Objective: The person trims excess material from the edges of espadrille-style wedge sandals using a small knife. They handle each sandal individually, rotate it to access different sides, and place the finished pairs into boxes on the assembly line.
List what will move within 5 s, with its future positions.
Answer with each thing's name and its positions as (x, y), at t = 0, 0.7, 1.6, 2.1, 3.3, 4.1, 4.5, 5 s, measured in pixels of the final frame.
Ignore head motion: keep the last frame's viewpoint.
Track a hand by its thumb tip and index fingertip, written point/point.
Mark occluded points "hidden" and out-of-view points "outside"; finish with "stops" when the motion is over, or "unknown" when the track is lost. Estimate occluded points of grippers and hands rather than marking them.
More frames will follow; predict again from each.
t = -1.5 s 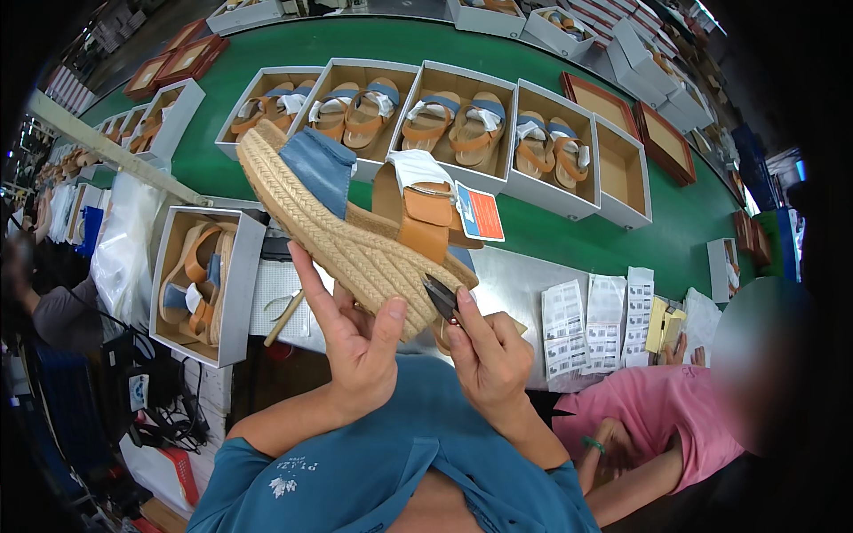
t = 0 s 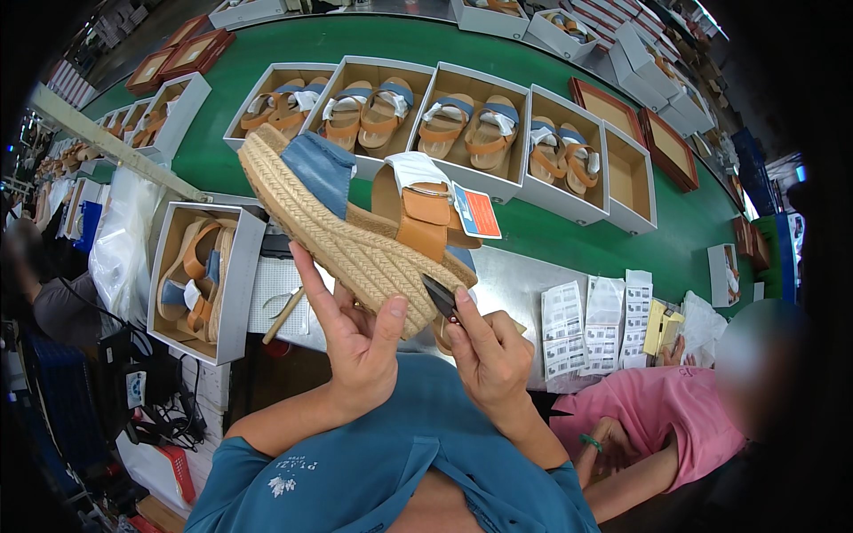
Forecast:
blue and tan wedge sandal with hang tag: (360, 237) (371, 221) (372, 234) (378, 244) (403, 311) (392, 306) (378, 288) (359, 259)
blue and tan wedge sandal: (460, 270) (460, 270) (460, 270) (460, 270) hidden hidden hidden (436, 282)
small black thread snips: (443, 300) (446, 298) (467, 303) (512, 312) (445, 319) (436, 315) (560, 238) (482, 323)
left hand: (393, 301)/(295, 248) (392, 301)/(290, 250) (392, 304)/(297, 245) (379, 294)/(340, 241) (368, 337)/(407, 269) (370, 322)/(408, 259) (356, 304)/(386, 253) (343, 291)/(364, 284)
right hand: (444, 328)/(456, 289) (443, 329)/(457, 291) (466, 328)/(486, 296) (509, 320)/(518, 315) (477, 345)/(476, 313) (474, 344)/(473, 313) (548, 268)/(559, 248) (447, 337)/(460, 310)

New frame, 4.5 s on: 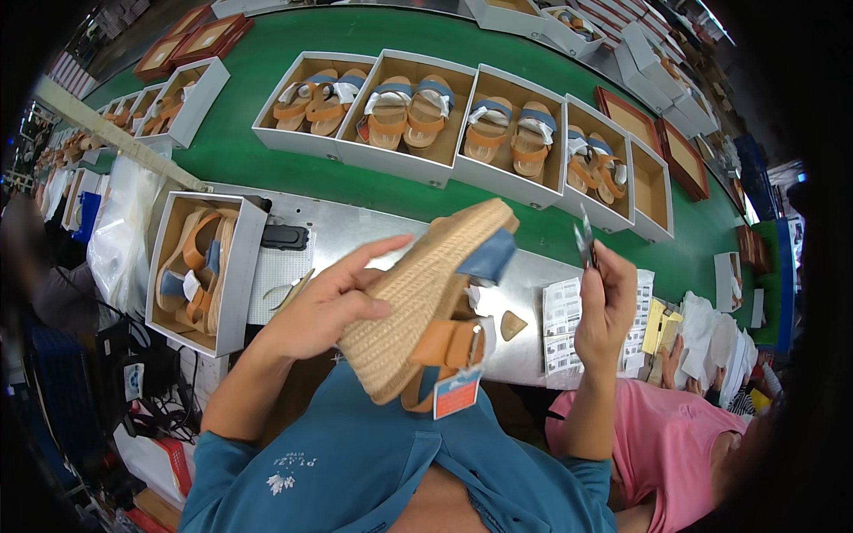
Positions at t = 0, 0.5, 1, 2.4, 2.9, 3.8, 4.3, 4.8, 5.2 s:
blue and tan wedge sandal with hang tag: (426, 304) (379, 258) (424, 261) stops
blue and tan wedge sandal: hidden (447, 279) (487, 266) (376, 202) (365, 218) (522, 248) (531, 263) (471, 262) (523, 289)
small black thread snips: (588, 247) (495, 322) (495, 322) (495, 322) hidden hidden hidden hidden hidden
left hand: (377, 306)/(407, 253) (352, 285)/(373, 279) (334, 274)/(336, 259) (347, 182)/(440, 184) (337, 197)/(414, 191) (495, 350)/(513, 286) (470, 387)/(503, 370) (463, 314)/(468, 252) (363, 262)/(359, 244)
right hand: (570, 273)/(580, 254) (458, 334)/(470, 307) (500, 281)/(472, 267) (360, 385)/(374, 306) (377, 325)/(409, 197) (520, 266)/(482, 230) (545, 268)/(482, 235) (481, 278)/(443, 251) (510, 278)/(454, 249)

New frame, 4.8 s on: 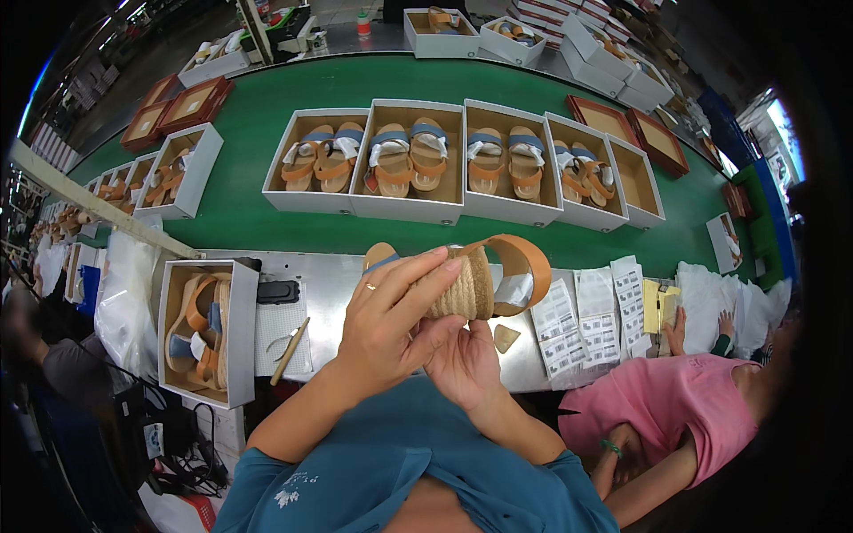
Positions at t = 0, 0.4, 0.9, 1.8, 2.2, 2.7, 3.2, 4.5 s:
blue and tan wedge sandal with hang tag: (380, 260) (380, 260) (415, 297) (392, 313) (386, 317) (311, 276) (320, 268) (555, 182)
blue and tan wedge sandal: (464, 282) (521, 298) (550, 329) (499, 305) (466, 292) (383, 265) (388, 225) (582, 184)
left hand: (459, 329)/(451, 268) (365, 302)/(360, 286) (395, 284)/(382, 278) (362, 309)/(341, 249) (335, 312)/(365, 282) (304, 276)/(353, 251) (302, 283)/(340, 246) (373, 343)/(367, 317)
right hand: (476, 297)/(436, 277) (504, 291)/(447, 274) (546, 326)/(479, 297) (507, 335)/(539, 274) (486, 295)/(443, 285) (425, 290)/(417, 254) (424, 325)/(419, 282) (576, 190)/(580, 194)

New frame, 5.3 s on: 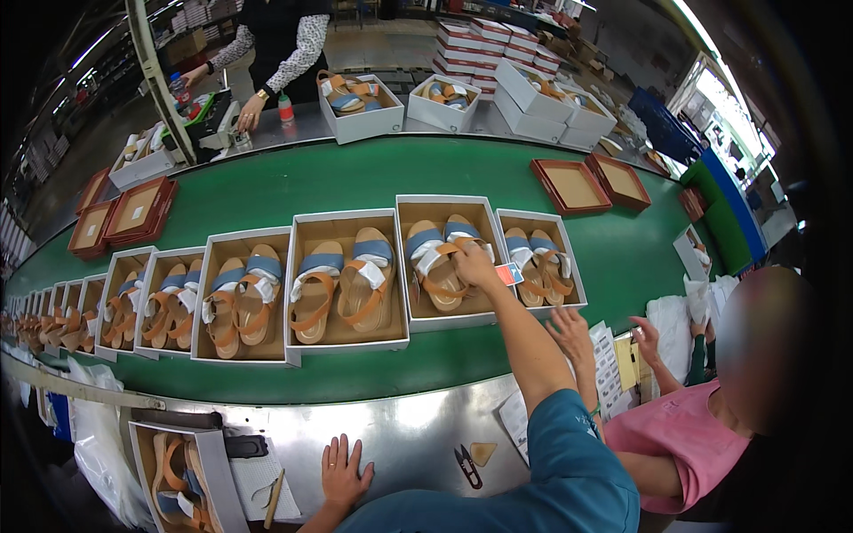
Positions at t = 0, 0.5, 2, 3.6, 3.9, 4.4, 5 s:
blue and tan wedge sandal with hang tag: (433, 264) (404, 366) (329, 488) (315, 508) (312, 515) (285, 516) (281, 497)
blue and tan wedge sandal: (469, 251) (467, 333) (402, 495) outside outside outside outside
left hand: (370, 467)/(358, 445) (376, 470)/(363, 439) (294, 518)/(332, 479) (289, 532)/(327, 499) outside/(328, 503) outside/(297, 505) (259, 518)/(240, 481)
right hand: (455, 253)/(458, 253) (450, 375)/(455, 383) (451, 480)/(399, 462) (446, 527)/(392, 501) (450, 515)/(404, 492) (434, 481)/(398, 455) (437, 460)/(418, 435)

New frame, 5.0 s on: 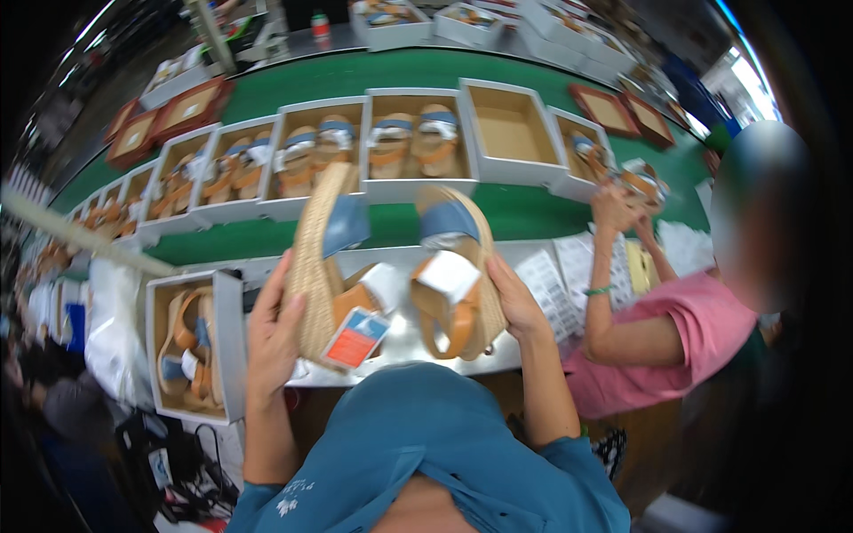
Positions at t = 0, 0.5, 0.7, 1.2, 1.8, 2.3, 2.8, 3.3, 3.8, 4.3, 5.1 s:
blue and tan wedge sandal with hang tag: (331, 273) (326, 261) (338, 260) (324, 255) (314, 250) (352, 325) (360, 351) (361, 350) (361, 347) (326, 280) (326, 290)
blue and tan wedge sandal: (456, 273) (429, 326) (388, 331) stops
small black thread snips: hidden hidden (461, 329) (461, 329) (483, 319) (514, 261) (416, 325) (415, 324) (412, 324) (505, 298) (461, 331)
left hand: (300, 296)/(291, 254) (300, 285)/(295, 242) (315, 290)/(308, 245) (304, 302)/(296, 261) (296, 300)/(285, 253) (309, 316)/(326, 291) (326, 339)/(343, 318) (327, 337)/(344, 315) (327, 338)/(342, 315) (309, 310)/(290, 264) (316, 297)/(365, 274)
right hand: (487, 259)/(466, 245) (461, 307)/(453, 300) (469, 274)/(465, 250) (387, 411)/(372, 367) (481, 329)/(487, 317) (526, 271)/(515, 263) (439, 343)/(424, 309) (440, 336)/(422, 311) (432, 335)/(419, 310) (500, 298)/(509, 290) (357, 390)/(343, 370)

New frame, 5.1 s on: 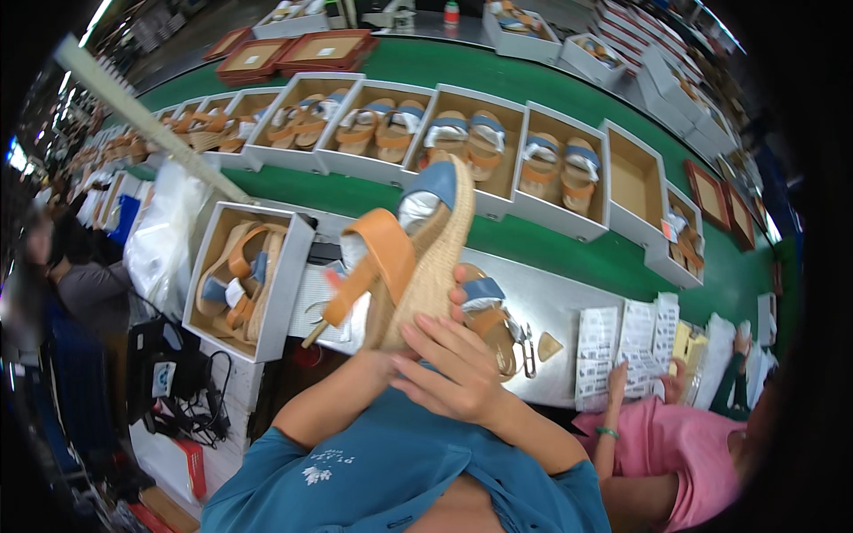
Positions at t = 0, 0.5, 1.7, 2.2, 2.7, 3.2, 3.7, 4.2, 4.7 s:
blue and tan wedge sandal with hang tag: (413, 260) (408, 257) (404, 300) (430, 306) (449, 304) (449, 304) (449, 304) (449, 304) hidden
blue and tan wedge sandal: (488, 320) (488, 320) (487, 320) (492, 316) (532, 292) (549, 284) (560, 278) (552, 271) (425, 247)
left hand: (396, 264)/(456, 260) (382, 264)/(457, 256) (386, 300)/(418, 299) (403, 318)/(416, 320) (425, 260)/(423, 207) (511, 375)/(554, 324) (500, 389)/(537, 347) (489, 406)/(526, 380) (369, 237)/(449, 242)
right hand: (408, 377)/(409, 350) (416, 431)/(402, 366) (509, 383)/(510, 351) (509, 324)/(507, 322) (560, 301)/(516, 282) (564, 305)/(527, 283) (580, 308)/(527, 271) (571, 310)/(518, 267) (409, 357)/(467, 276)

